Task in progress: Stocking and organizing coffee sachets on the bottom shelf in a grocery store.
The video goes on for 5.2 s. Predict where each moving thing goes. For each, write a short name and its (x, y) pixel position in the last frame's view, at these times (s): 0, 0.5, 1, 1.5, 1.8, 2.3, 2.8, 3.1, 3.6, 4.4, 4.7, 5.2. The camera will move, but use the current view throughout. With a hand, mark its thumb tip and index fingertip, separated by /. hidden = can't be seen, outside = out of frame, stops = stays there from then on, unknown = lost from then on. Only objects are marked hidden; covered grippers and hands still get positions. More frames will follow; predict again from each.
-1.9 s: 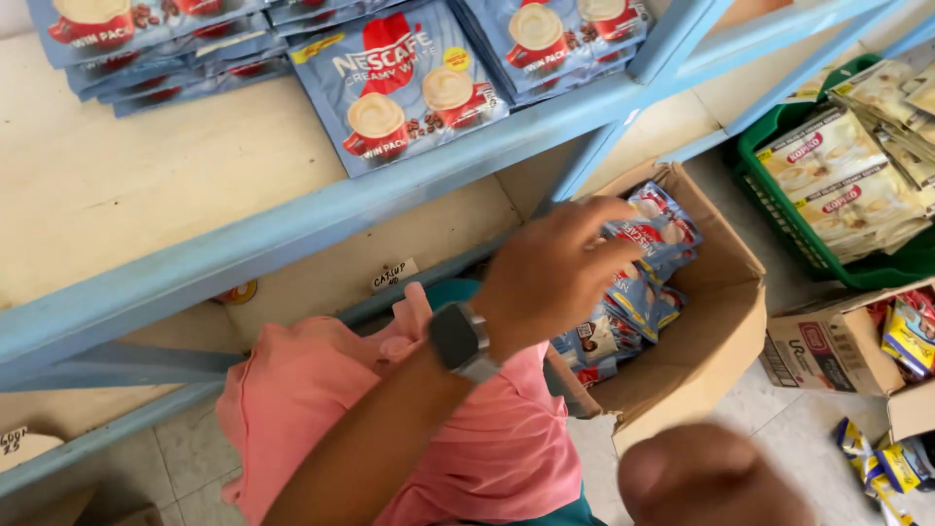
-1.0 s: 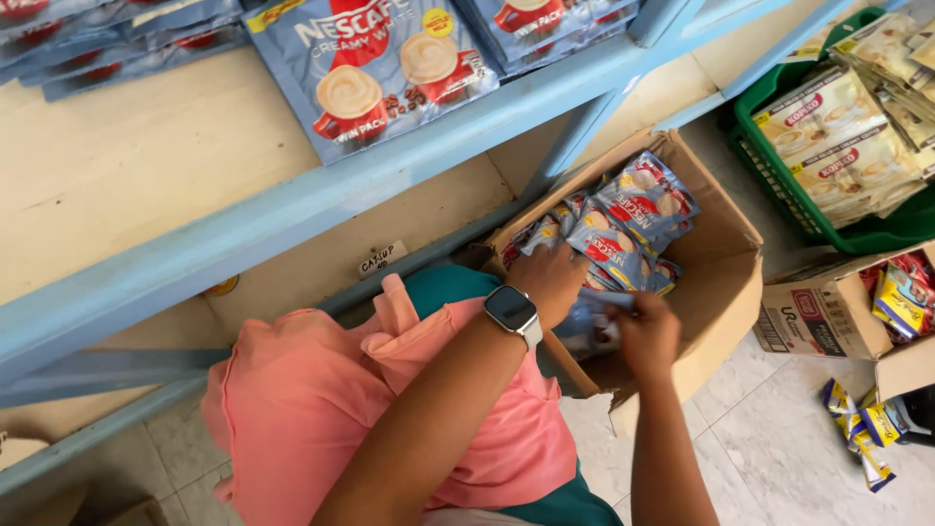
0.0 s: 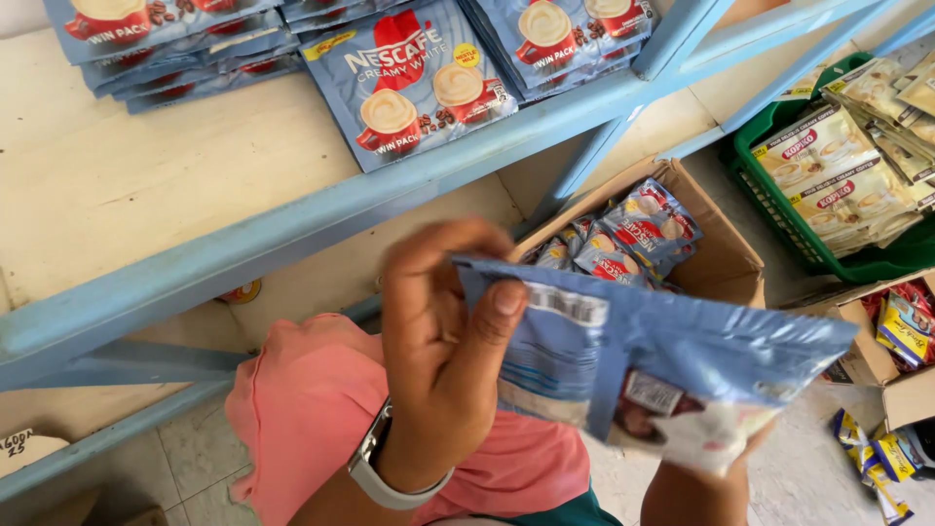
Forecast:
blue Nescafe twin-pack sachet strip: (643, 358) (539, 333) (471, 375) (475, 386) (430, 419) (488, 334) (541, 415) (531, 419) (496, 356) (509, 392) (483, 370) (170, 137)
left hand: (511, 288)/(487, 243) (493, 458)/(476, 393) (260, 453)/(265, 424) (229, 352)/(242, 337) (317, 309)/(331, 297) (417, 412)/(438, 332) outside (469, 516)/(469, 497) (445, 371)/(379, 295) (474, 409)/(440, 361) (418, 428)/(366, 366) (97, 139)/outside
right hand: (703, 385)/(711, 338) (600, 392)/(597, 344) (567, 425)/(557, 386) outside/(622, 463) outside/(609, 471) (599, 361)/(618, 330) (619, 335)/(556, 320) (616, 368)/(553, 341) (603, 388)/(528, 329) (575, 404)/(571, 347) (527, 389)/(565, 332) (255, 118)/outside

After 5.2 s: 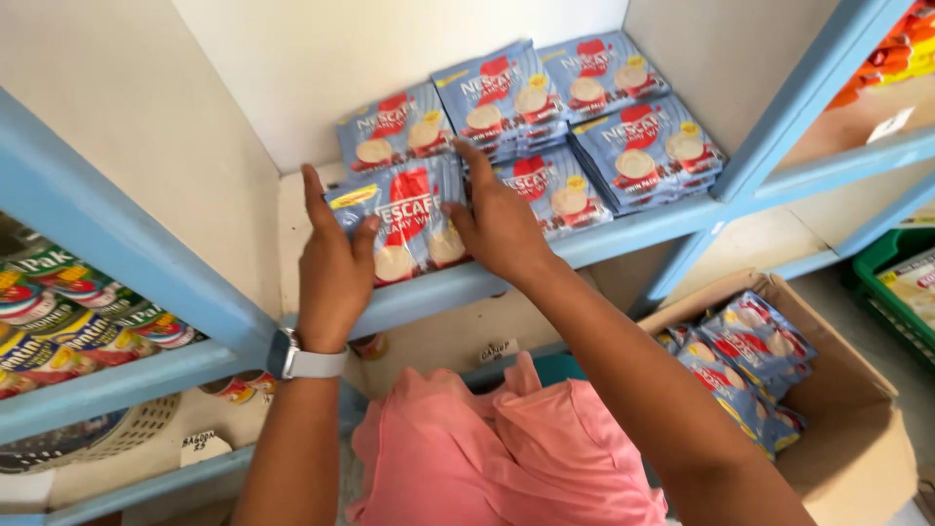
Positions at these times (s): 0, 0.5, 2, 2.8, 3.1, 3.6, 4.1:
blue Nescafe twin-pack sachet strip: (402, 219) (404, 225) (427, 237) stops
blue Nescafe twin-pack sachet strip: hidden hidden hidden (720, 372) (747, 352) (681, 304) (700, 360)
left hand: (374, 218)/(299, 161) (397, 239)/(353, 201) (400, 242)/(398, 223) (715, 406)/(716, 403) (713, 403)/(722, 375) (681, 323)/(687, 316) (659, 365)/(636, 330)
right hand: (450, 209)/(463, 145) (398, 252)/(402, 211) (614, 312)/(619, 255) (717, 398)/(722, 386) (747, 362)/(748, 364) (811, 411)/(741, 412) (762, 421)/(712, 374)

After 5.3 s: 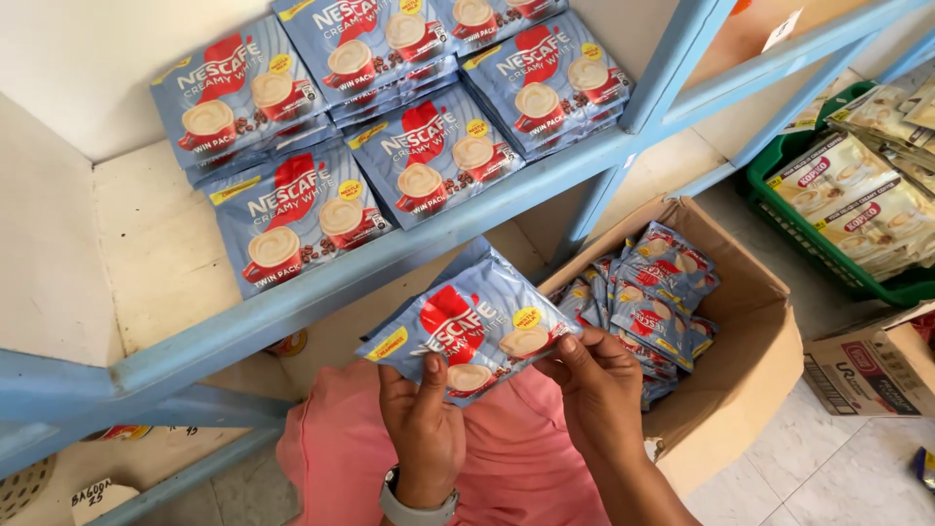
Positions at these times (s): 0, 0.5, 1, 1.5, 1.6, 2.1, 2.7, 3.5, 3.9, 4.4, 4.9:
blue Nescafe twin-pack sachet strip: (467, 327) (497, 345) (488, 375) (267, 185) (284, 207) (279, 202) (277, 204) (300, 200) stops
blue Nescafe twin-pack sachet strip: hidden hidden hidden hidden hidden hidden hidden hidden (650, 294) (674, 276) (619, 286)
left hand: (432, 357)/(412, 322) (459, 376)/(442, 343) (460, 413)/(463, 373) (226, 231)/(199, 188) (242, 235)/(223, 204) (254, 234)/(232, 213) (252, 240)/(219, 216) (427, 289)/(424, 280) (639, 324)/(642, 311) (636, 332)/(652, 258) (593, 275)/(601, 246)
right hand: (571, 343)/(569, 337) (577, 327)/(574, 295) (553, 366)/(550, 323) (365, 219)/(358, 155) (352, 221)/(338, 176) (295, 228)/(286, 172) (300, 230)/(286, 172) (699, 242)/(685, 231) (634, 322)/(637, 309) (718, 265)/(702, 259) (675, 340)/(677, 315)

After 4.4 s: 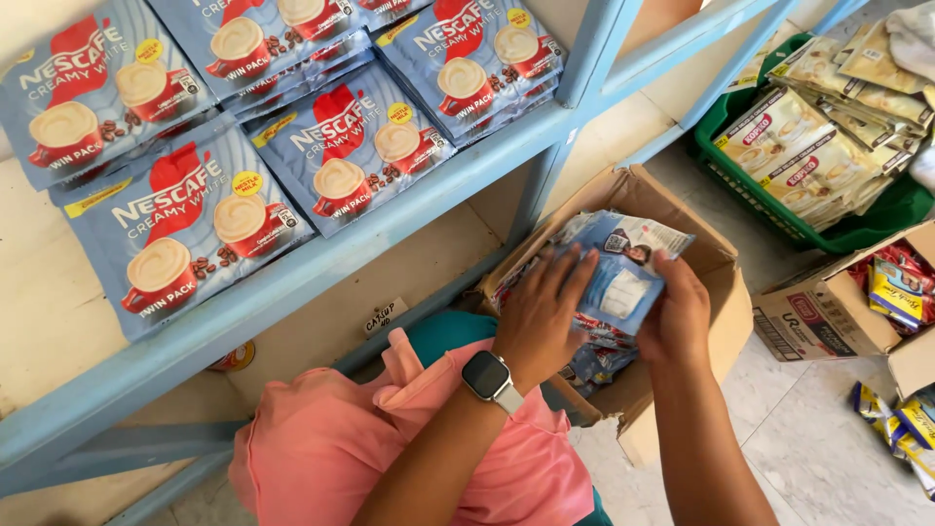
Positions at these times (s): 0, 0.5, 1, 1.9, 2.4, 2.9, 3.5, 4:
blue Nescafe twin-pack sachet strip: (617, 270) (558, 289) (548, 364) (492, 350) (433, 215) (371, 162) (331, 145) (333, 143)
left hand: (582, 332)/(590, 257) (522, 288)/(531, 253) (487, 418)/(458, 341) (452, 428)/(408, 354) (399, 354)/(385, 294) (369, 292)/(339, 237) (364, 289)/(333, 223) (379, 318)/(339, 251)
right hand: (660, 254)/(645, 248) (619, 339)/(620, 312) (606, 376)/(614, 371) (548, 369)/(561, 328) (508, 253)/(528, 183) (449, 216)/(474, 146) (399, 194)/(358, 153) (352, 233)/(305, 148)

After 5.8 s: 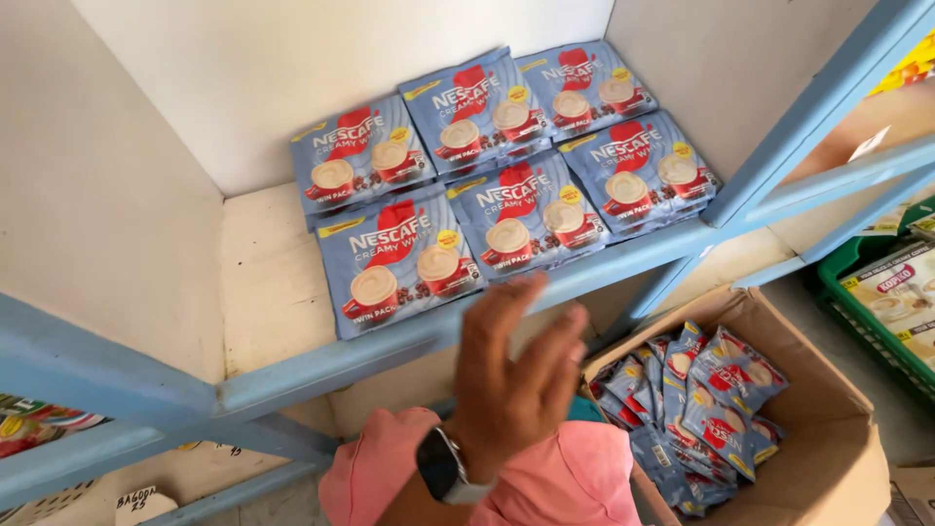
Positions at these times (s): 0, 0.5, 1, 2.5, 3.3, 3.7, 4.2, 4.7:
blue Nescafe twin-pack sachet strip: hidden hidden hidden (608, 481) (546, 425) (577, 461) (562, 450) (451, 320)
left hand: (575, 345)/(576, 308) (738, 413)/(760, 387) (648, 437)/(651, 422) (564, 498)/(560, 463) (498, 451)/(477, 407) (534, 505)/(507, 418) (519, 513)/(499, 420) (403, 415)/(391, 356)

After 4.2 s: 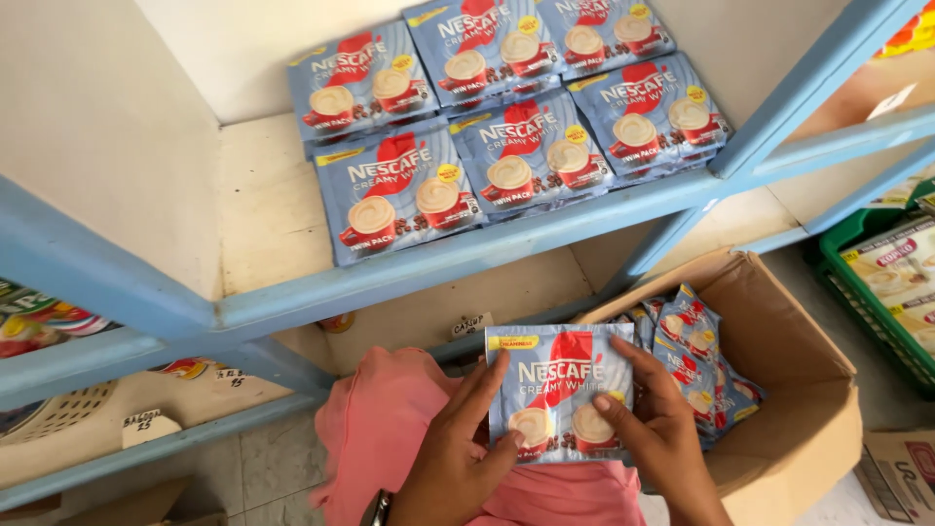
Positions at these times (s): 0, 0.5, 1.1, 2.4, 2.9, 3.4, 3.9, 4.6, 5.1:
blue Nescafe twin-pack sachet strip: (560, 392) (461, 254) (396, 179) (386, 188) (400, 183) (400, 183) (458, 198) (394, 188) (398, 192)
left hand: (517, 439)/(502, 352) (412, 333)/(403, 272) (351, 219)/(320, 172) (319, 215)/(280, 171) (314, 217)/(291, 177) (375, 249)/(353, 231) (527, 255)/(525, 207) (382, 260)/(408, 225) (389, 265)/(388, 227)
right hand: (598, 402)/(618, 341) (523, 286)/(535, 225) (425, 182)/(408, 132) (411, 190)/(384, 141) (526, 222)/(496, 163) (716, 294)/(712, 252) (679, 334)/(684, 296) (473, 244)/(461, 184) (478, 247)/(468, 183)

